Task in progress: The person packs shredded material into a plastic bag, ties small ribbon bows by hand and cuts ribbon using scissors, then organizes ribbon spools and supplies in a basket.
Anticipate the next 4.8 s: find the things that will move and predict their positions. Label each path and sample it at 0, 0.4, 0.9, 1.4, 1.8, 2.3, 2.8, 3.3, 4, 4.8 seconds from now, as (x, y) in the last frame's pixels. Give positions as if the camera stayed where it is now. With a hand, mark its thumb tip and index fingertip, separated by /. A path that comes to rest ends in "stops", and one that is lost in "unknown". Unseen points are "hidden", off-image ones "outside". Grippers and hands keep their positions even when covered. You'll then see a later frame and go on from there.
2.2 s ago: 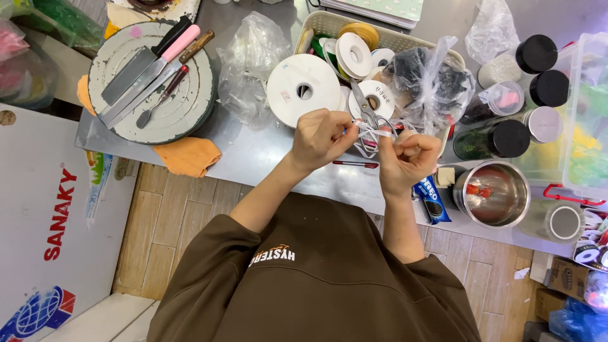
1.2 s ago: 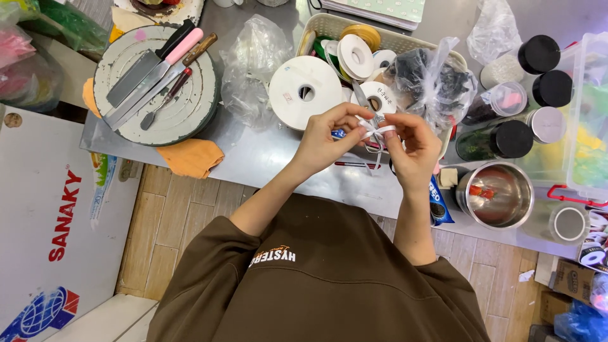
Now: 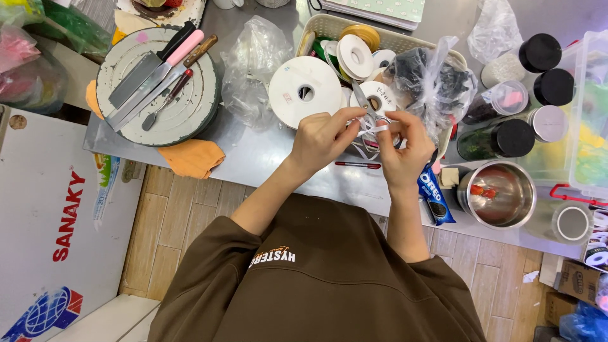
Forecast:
white ribbon bow: (371, 127) (369, 133) (372, 127) (371, 130) (368, 136) (385, 131) (383, 137) (362, 121) (359, 104) (353, 82)
metal scissors: (364, 103) (364, 103) (364, 103) (364, 103) (364, 103) (364, 103) (364, 103) (374, 126) (386, 161) (468, 136)
left hand: (357, 122)/(361, 110) (357, 125)/(361, 117) (355, 120)/(350, 117) (362, 126)/(351, 106) (364, 133)/(361, 108) (376, 144)/(376, 118) (370, 155)/(363, 136) (354, 134)/(364, 110) (352, 136)/(363, 98) (342, 127)/(352, 94)
right hand: (380, 121)/(391, 119) (375, 126)/(381, 128) (383, 128)/(402, 136) (381, 125)/(399, 130) (369, 146)/(373, 134) (388, 130)/(391, 127) (392, 125)/(405, 120) (373, 140)/(382, 118) (383, 186)/(379, 156) (439, 157)/(452, 125)

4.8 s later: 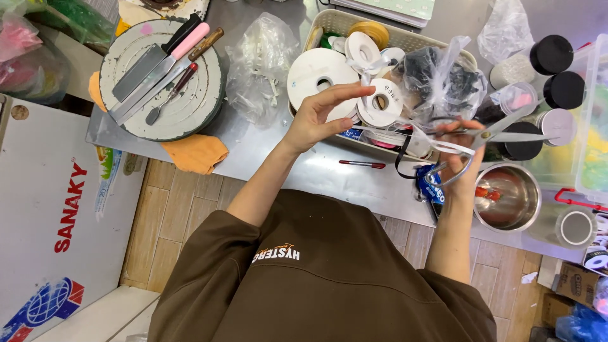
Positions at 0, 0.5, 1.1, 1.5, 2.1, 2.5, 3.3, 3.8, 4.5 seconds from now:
white ribbon bow: (365, 81) (349, 80) (309, 92) (332, 151) (229, 52) (320, 90) (371, 140) (377, 124) (352, 92)
metal scissors: (483, 139) (445, 166) (440, 145) (443, 137) (375, 126) (397, 176) (411, 125) (430, 108) (409, 143)
left hand: (351, 126)/(363, 93) (355, 108)/(355, 93) (325, 128)/(317, 114) (341, 167)/(337, 159) (273, 89)/(257, 71) (320, 120)/(324, 102) (355, 161)/(366, 152) (356, 153)/(363, 145) (347, 131)/(356, 105)
right hand: (447, 159)/(461, 127) (415, 194)/(440, 140) (440, 171)/(437, 116) (402, 130)/(440, 117) (392, 158)/(388, 118) (390, 179)/(394, 143) (374, 147)/(403, 128) (395, 132)/(417, 103) (409, 171)/(388, 139)

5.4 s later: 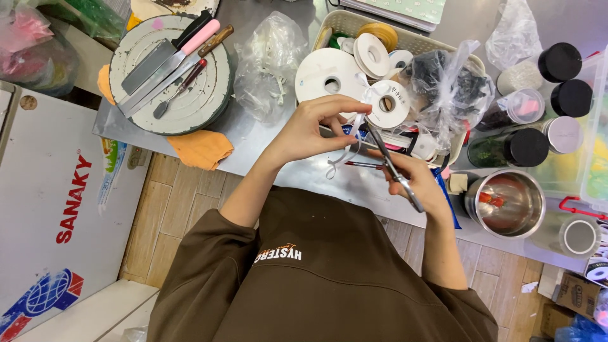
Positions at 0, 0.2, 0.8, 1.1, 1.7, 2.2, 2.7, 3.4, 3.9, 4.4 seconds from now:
white ribbon bow: (364, 106) (368, 102) (373, 97) (376, 94) (375, 94) (378, 97) (359, 94) (270, 131) (271, 139) (271, 139)
metal scissors: (389, 163) (402, 162) (375, 167) (381, 169) (368, 164) (377, 163) (386, 167) (375, 165) (389, 135) (405, 107)
white ribbon length tied into a bow: hidden hidden hidden hidden hidden hidden hidden (328, 167) (328, 167) (363, 135)
left hand: (352, 141)/(366, 109) (353, 142)/(369, 110) (356, 146)/(373, 111) (358, 149)/(376, 111) (358, 150)/(378, 112) (356, 154)/(377, 117) (351, 141)/(360, 105) (282, 132)/(276, 131) (324, 156)/(324, 150) (356, 137)/(363, 123)
right hand: (391, 193)/(371, 153) (402, 196)/(379, 155) (379, 197)/(364, 159) (382, 199)/(369, 159) (373, 198)/(364, 162) (373, 203)/(362, 169) (381, 194)/(378, 162) (372, 185)/(378, 161) (399, 150)/(412, 128) (365, 144)/(357, 145)

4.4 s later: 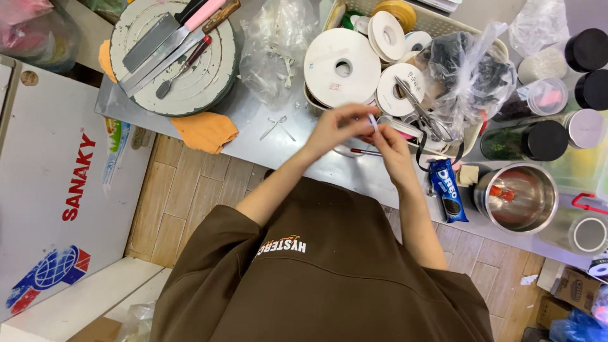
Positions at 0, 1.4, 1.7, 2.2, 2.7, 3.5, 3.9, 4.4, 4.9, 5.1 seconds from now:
white ribbon length tied into a bow: (372, 123) (467, 146) (432, 113) (407, 98) (401, 104) (398, 105) (391, 115) (406, 108) (393, 109) (394, 106)
left hand: (365, 124)/(374, 109) (408, 141)/(408, 140) (410, 122)/(426, 113) (384, 106)/(401, 89) (389, 108)/(402, 98) (382, 115)/(395, 101) (385, 105)/(383, 88) (395, 106)/(406, 96) (391, 101)/(395, 98) (381, 91)/(385, 96)
right hand: (375, 131)/(366, 133) (534, 158)/(526, 162) (438, 130)/(443, 121) (426, 106)/(421, 103) (399, 98)/(394, 98) (393, 108)/(388, 103) (392, 118)/(396, 110) (409, 106)/(416, 106) (391, 112)/(402, 114) (395, 114)/(404, 116)

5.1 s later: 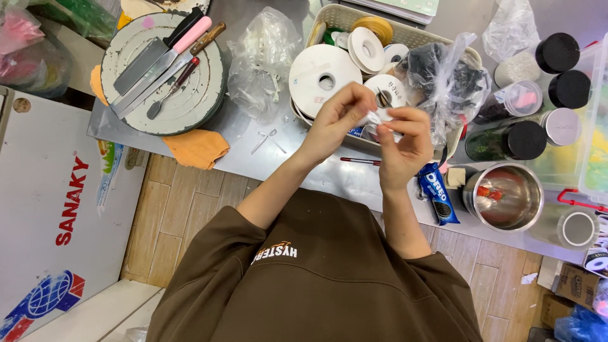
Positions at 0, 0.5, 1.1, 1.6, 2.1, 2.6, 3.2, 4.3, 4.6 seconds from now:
white ribbon length tied into a bow: (377, 118) (381, 115) (388, 120) (379, 114) (384, 118) (383, 116) (391, 120) (400, 122) (393, 131)
left hand: (365, 105)/(369, 109) (374, 123)/(363, 96) (370, 117)/(368, 91) (368, 118)/(361, 94) (369, 122)/(363, 102) (366, 121)/(361, 97) (368, 124)/(366, 103) (376, 127)/(382, 104) (370, 124)/(376, 112)
right hand: (379, 126)/(388, 127) (408, 115)/(412, 120) (382, 122)/(392, 95) (379, 122)/(373, 102) (384, 125)/(381, 117) (391, 123)/(379, 120) (375, 128)/(379, 122) (392, 127)/(395, 132) (383, 131)/(390, 131)

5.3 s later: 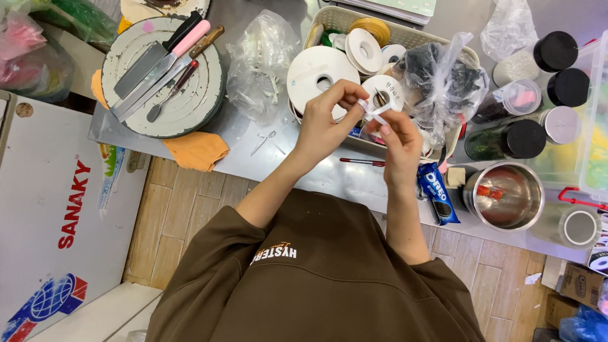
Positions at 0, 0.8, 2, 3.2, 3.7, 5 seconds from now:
white ribbon length tied into a bow: (372, 113) (383, 132) (388, 132) (381, 136) (379, 137) (375, 123)
left hand: (361, 106)/(363, 95) (369, 126)/(377, 113) (366, 123)/(365, 119) (369, 143)/(360, 124) (359, 147)/(354, 127) (357, 113)/(353, 110)
right hand: (383, 127)/(379, 116) (401, 121)/(407, 105) (403, 122)/(411, 124) (398, 117)/(399, 115) (400, 121)/(423, 115) (388, 122)/(412, 136)

